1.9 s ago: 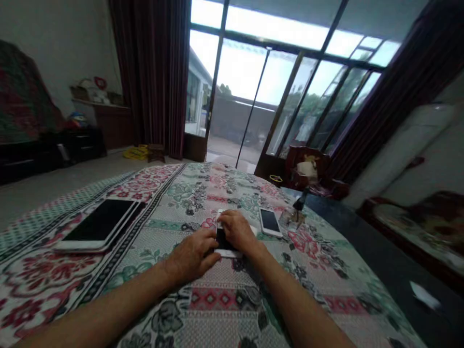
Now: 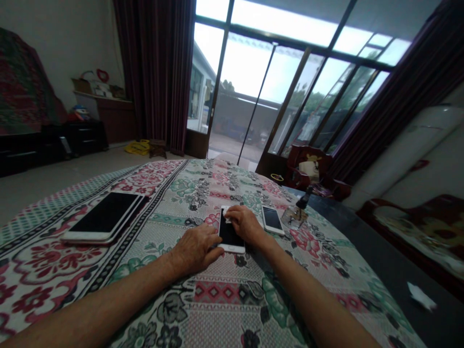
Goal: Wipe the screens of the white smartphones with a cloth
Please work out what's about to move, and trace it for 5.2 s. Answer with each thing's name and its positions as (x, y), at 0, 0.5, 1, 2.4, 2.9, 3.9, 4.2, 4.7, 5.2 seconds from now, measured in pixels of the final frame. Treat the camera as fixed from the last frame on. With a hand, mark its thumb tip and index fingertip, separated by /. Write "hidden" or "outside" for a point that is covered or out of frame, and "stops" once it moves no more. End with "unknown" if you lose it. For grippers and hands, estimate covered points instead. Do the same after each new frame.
white wiping cloth: (227, 215) (231, 217) (233, 214) (239, 218) (239, 214) (237, 221) (235, 225) (232, 228) (226, 230)
right hand: (233, 218)/(222, 218) (235, 222)/(226, 222) (236, 215)/(228, 215) (243, 223)/(234, 223) (243, 216)/(236, 217) (242, 226)/(233, 226) (240, 231)/(231, 232) (236, 231)/(228, 233) (229, 236)/(221, 239)

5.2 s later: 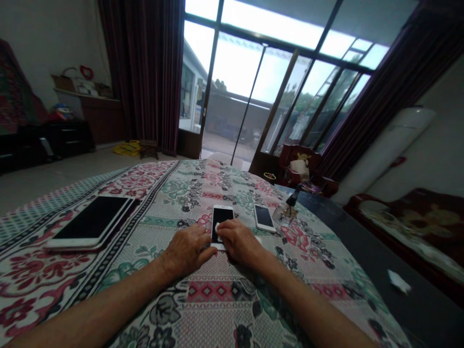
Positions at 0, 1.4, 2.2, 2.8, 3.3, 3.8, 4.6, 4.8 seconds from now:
white wiping cloth: (219, 230) (217, 218) (215, 230) (213, 241) (215, 240) (219, 240) (222, 238) (227, 235)
left hand: (214, 247)/(208, 245) (210, 242)/(209, 242) (207, 241)/(208, 241) (203, 236)/(213, 226) (201, 236)/(211, 232) stops
right hand: (223, 235)/(215, 239) (220, 220)/(213, 222) (220, 234)/(211, 235) (220, 248)/(209, 251) (223, 242)/(213, 244) (226, 243)/(216, 247) (229, 241)/(221, 247) (235, 239)/(227, 245)

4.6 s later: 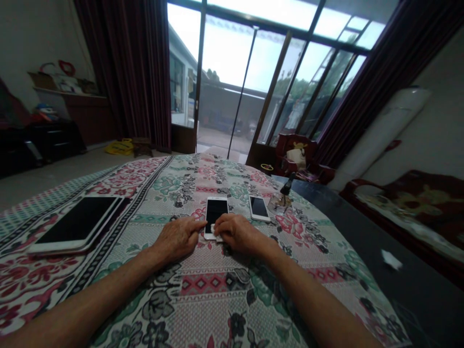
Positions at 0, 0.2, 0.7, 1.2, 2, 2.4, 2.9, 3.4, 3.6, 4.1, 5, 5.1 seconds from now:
white wiping cloth: (215, 231) (220, 227) (209, 236) (219, 233) (224, 233) (215, 242) (218, 215) (219, 225) (221, 211) (218, 224) (218, 214) (219, 218)
right hand: (222, 233)/(214, 240) (229, 231)/(221, 237) (215, 238)/(208, 244) (226, 236)/(218, 243) (233, 234)/(224, 241) (222, 241)/(212, 248) (224, 219)/(216, 222) (227, 230)/(219, 233) (226, 212)/(218, 214) (224, 229)/(216, 233) (224, 218)/(215, 218) (225, 222)/(216, 222)

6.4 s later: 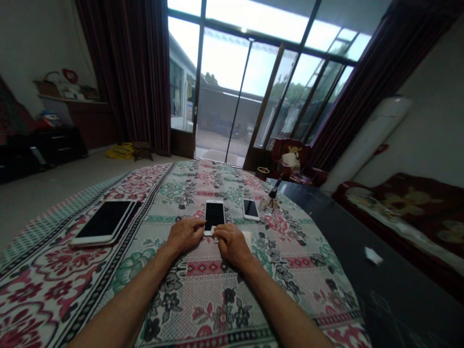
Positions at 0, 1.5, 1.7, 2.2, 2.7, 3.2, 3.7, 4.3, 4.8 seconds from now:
white wiping cloth: (218, 233) (240, 241) (240, 241) (243, 237) (239, 236) (246, 243) (233, 220) stops
right hand: (221, 237)/(211, 238) (214, 240)/(206, 240) (214, 239)/(206, 239) (225, 236)/(216, 224) (215, 236)/(208, 229) (224, 239)/(216, 227) (224, 218)/(216, 216) stops

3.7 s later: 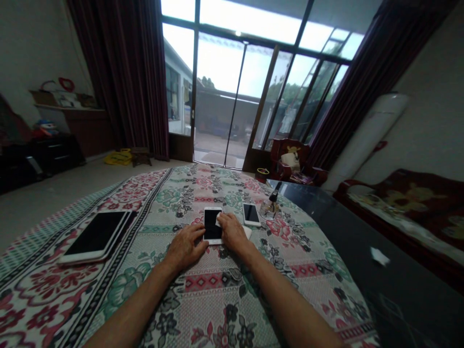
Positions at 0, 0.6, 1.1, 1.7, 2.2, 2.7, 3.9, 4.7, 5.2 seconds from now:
white wiping cloth: (233, 227) (232, 227) (232, 226) (229, 223) (238, 232) (228, 221) (218, 213) (221, 220) (239, 231)
left hand: (206, 240)/(209, 233) (207, 242)/(209, 233) (207, 241)/(210, 233) (207, 242)/(209, 233) (207, 242)/(210, 234) (207, 241)/(209, 234) (201, 238)/(200, 216) (195, 244)/(200, 220) (194, 242)/(194, 223)
right hand: (224, 225)/(216, 223) (223, 227)/(214, 225) (224, 227)/(214, 223) (222, 222)/(212, 220) (220, 233)/(210, 232) (220, 220)/(211, 219) (223, 215)/(215, 215) (226, 222)/(217, 219) (232, 233)/(219, 226)

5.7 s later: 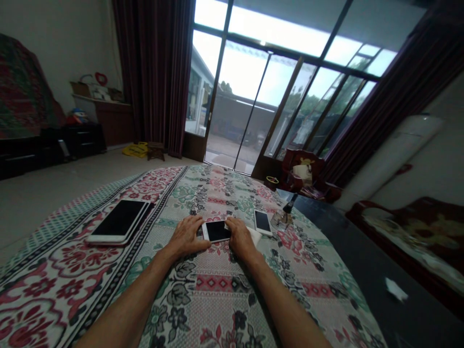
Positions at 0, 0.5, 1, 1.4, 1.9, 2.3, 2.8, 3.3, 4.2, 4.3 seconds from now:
white wiping cloth: (250, 234) (248, 234) (243, 238) (246, 232) (237, 235) (250, 234) (235, 234) (242, 231) (233, 227) (233, 228)
right hand: (232, 230)/(223, 222) (230, 235)/(218, 228) (223, 242)/(209, 234) (235, 226)/(228, 226) (215, 231)/(207, 231) (233, 227)/(224, 222) (212, 232)/(203, 231) (222, 227)/(212, 224) (214, 226)/(204, 226) (215, 231)/(203, 231)

